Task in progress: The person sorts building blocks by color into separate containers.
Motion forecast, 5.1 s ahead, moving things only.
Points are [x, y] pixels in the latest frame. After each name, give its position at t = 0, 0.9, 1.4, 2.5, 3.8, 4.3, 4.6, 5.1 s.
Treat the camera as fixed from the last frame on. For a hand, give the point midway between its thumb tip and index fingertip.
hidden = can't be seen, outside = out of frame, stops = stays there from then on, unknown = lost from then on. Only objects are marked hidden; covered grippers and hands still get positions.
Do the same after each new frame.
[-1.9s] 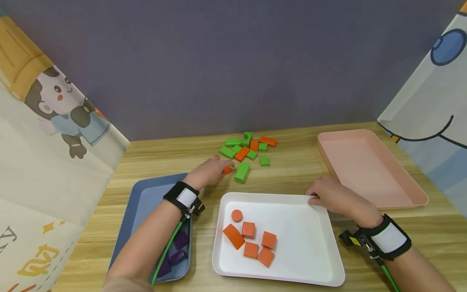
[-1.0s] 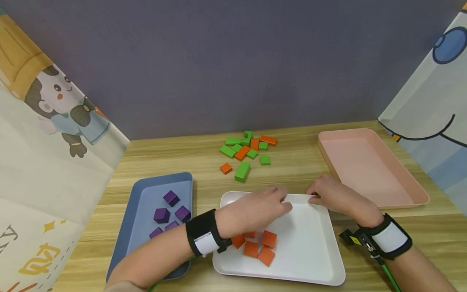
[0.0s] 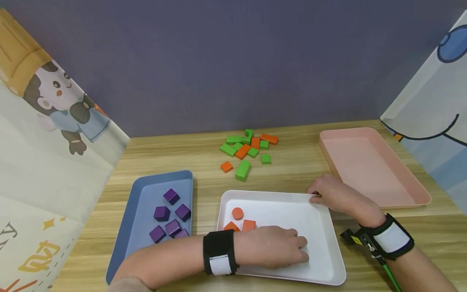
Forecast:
orange square block: [227, 166] [227, 166] [228, 166] [235, 164] hidden [285, 239] [282, 235] [282, 235]
left hand: [294, 262] [250, 166] [236, 167] [238, 165] [287, 241] [287, 240] [289, 210] [264, 153]

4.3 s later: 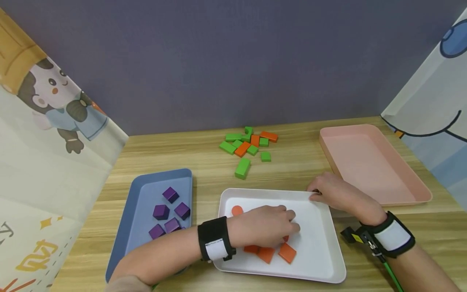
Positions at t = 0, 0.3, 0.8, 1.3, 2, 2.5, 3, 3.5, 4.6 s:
orange rectangular block: [242, 149] [242, 149] [242, 149] [242, 149] [243, 153] [241, 153] [262, 169] [267, 212] [256, 222]
left hand: [287, 239] [289, 208] [264, 151] [254, 144] [248, 154] [245, 156] [266, 172] [271, 215] [261, 225]

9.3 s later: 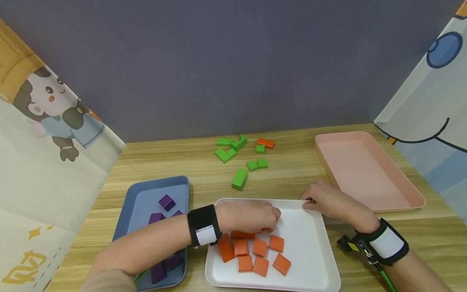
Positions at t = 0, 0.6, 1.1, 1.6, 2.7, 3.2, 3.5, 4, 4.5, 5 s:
orange curved block: [263, 220] [264, 222] [259, 229] stops
orange rectangular block: [266, 143] [266, 143] [266, 143] [266, 143] [268, 148] [263, 146] [264, 152] [292, 207] [298, 246] [298, 261]
left hand: [264, 234] [274, 230] [278, 163] [280, 143] [273, 150] [268, 148] [270, 155] [295, 203] [302, 243] [303, 262]

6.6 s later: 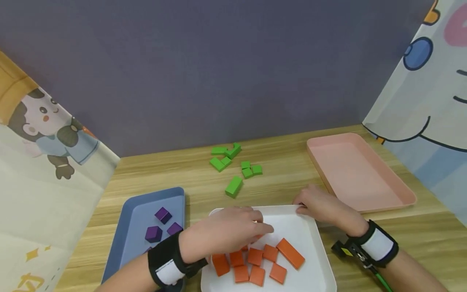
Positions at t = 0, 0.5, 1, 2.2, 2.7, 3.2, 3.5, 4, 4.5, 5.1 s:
white tray: [267, 251] [250, 256] [242, 258] [225, 267] stops
pink tray: [359, 173] [359, 173] [355, 173] [305, 180] [306, 181] [307, 183] [307, 183] [307, 183] [305, 186] [304, 187]
left hand: [263, 241] [219, 245] [201, 251] [271, 205] [285, 208] [287, 210] [287, 211] [286, 212] [284, 215] [282, 216]
right hand: [304, 212] [289, 213] [385, 166] [336, 181] [338, 183] [341, 187] [341, 188] [340, 188] [338, 192] [337, 192]

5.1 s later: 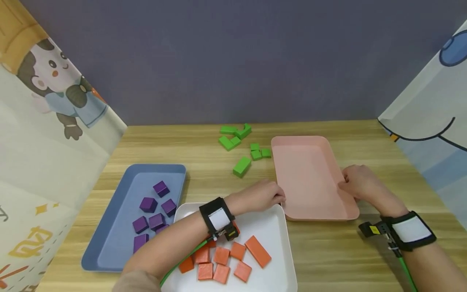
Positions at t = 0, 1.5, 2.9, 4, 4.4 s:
green rectangular block: [226, 143] hidden [231, 146] [305, 208] [303, 211]
left hand: [288, 203] [241, 144] [239, 150] [303, 210] [300, 214]

